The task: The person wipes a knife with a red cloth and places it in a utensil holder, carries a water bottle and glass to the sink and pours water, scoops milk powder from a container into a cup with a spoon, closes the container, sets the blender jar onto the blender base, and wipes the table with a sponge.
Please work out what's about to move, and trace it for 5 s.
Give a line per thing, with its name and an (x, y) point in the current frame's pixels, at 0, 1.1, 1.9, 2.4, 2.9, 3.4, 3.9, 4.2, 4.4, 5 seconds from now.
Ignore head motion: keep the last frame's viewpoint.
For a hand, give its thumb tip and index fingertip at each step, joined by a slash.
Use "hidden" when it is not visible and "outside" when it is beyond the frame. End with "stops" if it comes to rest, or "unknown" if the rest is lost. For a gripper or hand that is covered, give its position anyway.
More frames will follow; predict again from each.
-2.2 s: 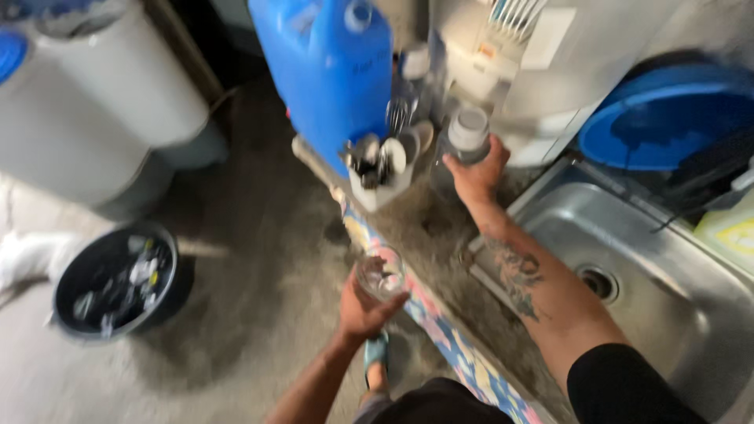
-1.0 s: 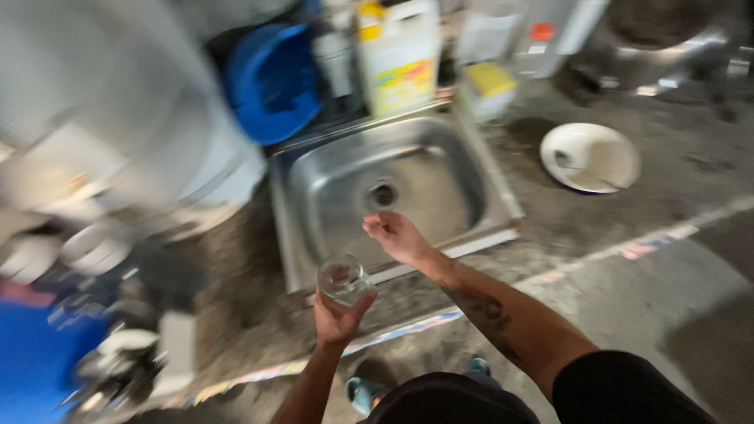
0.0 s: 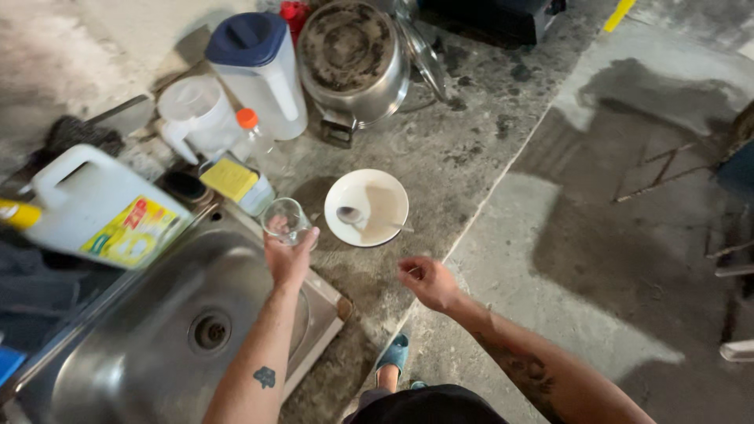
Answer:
clear drinking glass: (285, 223) (259, 229) hidden hidden hidden hidden hidden hidden hidden hidden
left hand: (315, 230)/(279, 216) (426, 296)/(425, 281) outside outside outside outside outside outside outside outside
right hand: (400, 275)/(404, 267) (440, 308)/(440, 315) outside outside outside outside outside outside outside outside

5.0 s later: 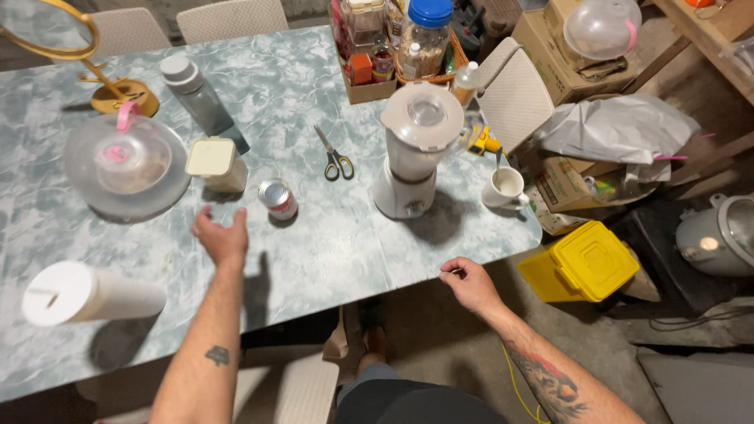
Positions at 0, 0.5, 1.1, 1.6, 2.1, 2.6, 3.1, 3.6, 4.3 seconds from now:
square milk powder container: (225, 175) (229, 176) (230, 242) (253, 305) (225, 330) (174, 337) (150, 338) (145, 335) (135, 341)
cream square container lid: (211, 157) (214, 158) (216, 233) (237, 299) (208, 328) (148, 339) (115, 344) (108, 340) (93, 347)
white mug: (503, 188) (503, 188) (503, 188) (503, 188) (494, 207) (359, 287) (260, 281) stops
metal spoon: (498, 163) (498, 163) (498, 163) (498, 163) (497, 179) (356, 259) (230, 265) stops
left hand: (242, 209)/(206, 205) (239, 175)/(194, 160) (234, 256)/(189, 223) (253, 321)/(208, 282) (227, 351)/(188, 306) (193, 356)/(183, 298) (183, 356)/(183, 297) (202, 356)/(190, 292) (200, 350)/(183, 293)
right hand: (442, 275)/(443, 271) (435, 254)/(436, 252) (370, 288)/(370, 285) (475, 206)/(511, 173) (479, 213)/(513, 181) (337, 303)/(373, 255) (233, 302)/(260, 249) (228, 336)/(240, 301) (222, 338)/(229, 315)

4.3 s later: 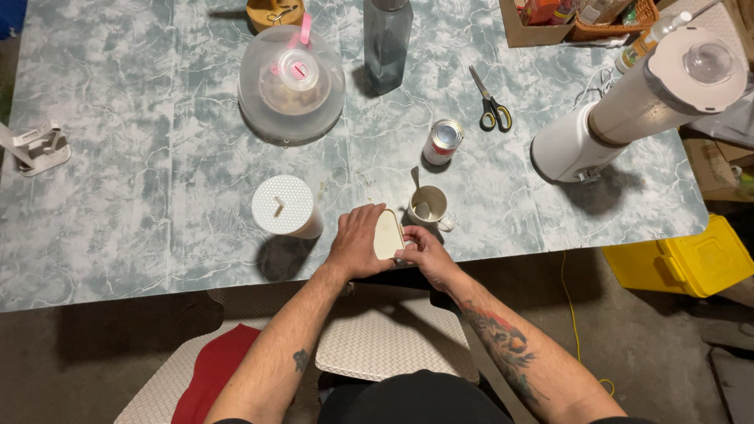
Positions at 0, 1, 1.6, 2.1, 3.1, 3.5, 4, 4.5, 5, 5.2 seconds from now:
square milk powder container: (389, 238) (349, 246) stops
cream square container lid: (386, 234) (263, 270) (253, 269) stops
metal spoon: (417, 188) (417, 188) (417, 188) (417, 188) (417, 188) (423, 177) (401, 214) (392, 232) stops
round white tumbler lid: (283, 205) (283, 205) (290, 209) (286, 202) (263, 191) stops
white drinking straw: (278, 201) (278, 201) hidden hidden (249, 188) stops
left hand: (392, 259)/(382, 204) (289, 288)/(246, 246) (308, 245)/(289, 176) (307, 223)/(289, 177) (293, 209)/(266, 163) stops
right hand: (400, 252)/(400, 233) (330, 243)/(338, 206) (290, 238)/(301, 181) (289, 232)/(299, 179) (395, 182)/(408, 159) (418, 176)/(423, 171) (420, 209)/(417, 205) (403, 234)/(400, 229) (403, 223)/(401, 224) (404, 221)/(402, 224)

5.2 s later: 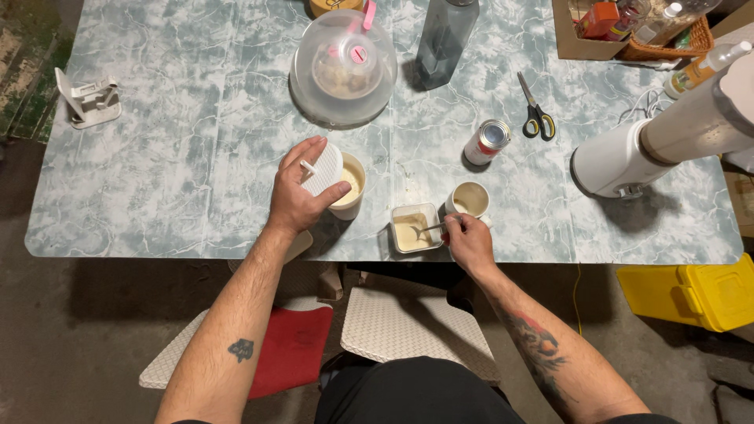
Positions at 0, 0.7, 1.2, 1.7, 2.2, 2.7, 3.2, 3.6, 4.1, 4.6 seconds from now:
metal spoon: (434, 227) (443, 231) (451, 227) (455, 220) (419, 174) (362, 186) (374, 184) (384, 182) (444, 174) (498, 208)
round white tumbler lid: (319, 168) (318, 170) (317, 170) (318, 170) (320, 169) (317, 170) (317, 170) (316, 170) (332, 177) (342, 179)
white drinking straw: (307, 166) (306, 167) (306, 166) (307, 167) (309, 169) (306, 168) (306, 168) (304, 169) (321, 172) (331, 174)
left hand: (349, 187)/(326, 144) (348, 189)/(325, 144) (348, 188)/(324, 142) (348, 189)/(325, 144) (350, 189)/(326, 144) (349, 189)/(325, 144) (348, 188)/(323, 142) (346, 188)/(323, 144) (363, 201)/(338, 148) (372, 203)/(345, 152)
right hand: (449, 218)/(444, 221) (479, 222)/(472, 225) (491, 219)/(483, 220) (499, 211)/(490, 212) (465, 158)/(456, 162) (372, 191)/(369, 182) (392, 193)/(390, 183) (406, 187)/(401, 178) (499, 175)/(486, 173) (530, 211)/(522, 208)

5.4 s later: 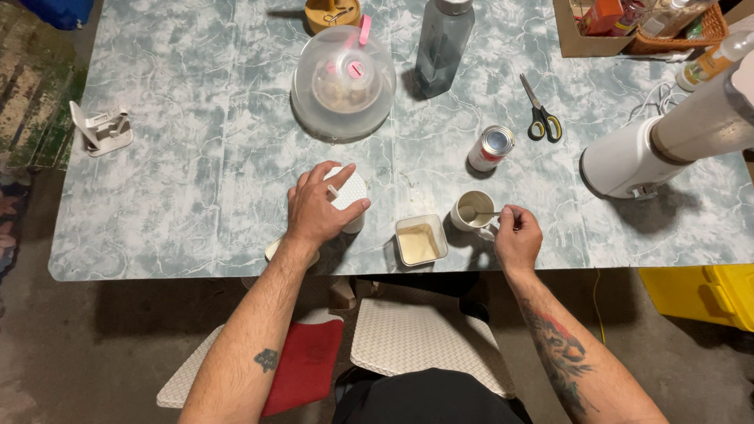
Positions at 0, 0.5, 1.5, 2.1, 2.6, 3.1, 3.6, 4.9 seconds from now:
left hand: (366, 208)/(353, 172) (366, 208)/(352, 171) (368, 222)/(333, 165) (368, 222)/(329, 164) stops
right hand: (506, 210)/(504, 210) (453, 206)/(469, 189) (334, 202)/(331, 184) (327, 183)/(328, 176) (333, 193)/(328, 185) (334, 189)/(332, 184) (336, 188)/(335, 182) (333, 179)/(340, 179)

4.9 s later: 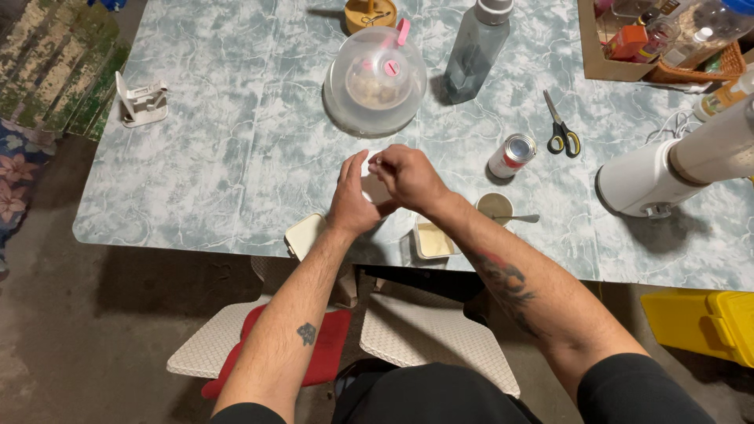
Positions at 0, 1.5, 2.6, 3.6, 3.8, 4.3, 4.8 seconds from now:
metal spoon: (516, 217) (516, 217) hidden (555, 211) (553, 210) (430, 296) outside
white drinking straw: (371, 165) (379, 163) (386, 171) stops
left hand: (405, 202)/(365, 149) (409, 203)/(371, 149) (407, 206)/(370, 149) (382, 273)/(364, 256) (414, 290)/(409, 278) (442, 319)/(451, 309) outside
right hand: (373, 163)/(378, 164) (374, 165)/(379, 164) (434, 164)/(440, 149) (570, 198)/(573, 197) (577, 204)/(577, 204) (469, 290)/(464, 286) outside

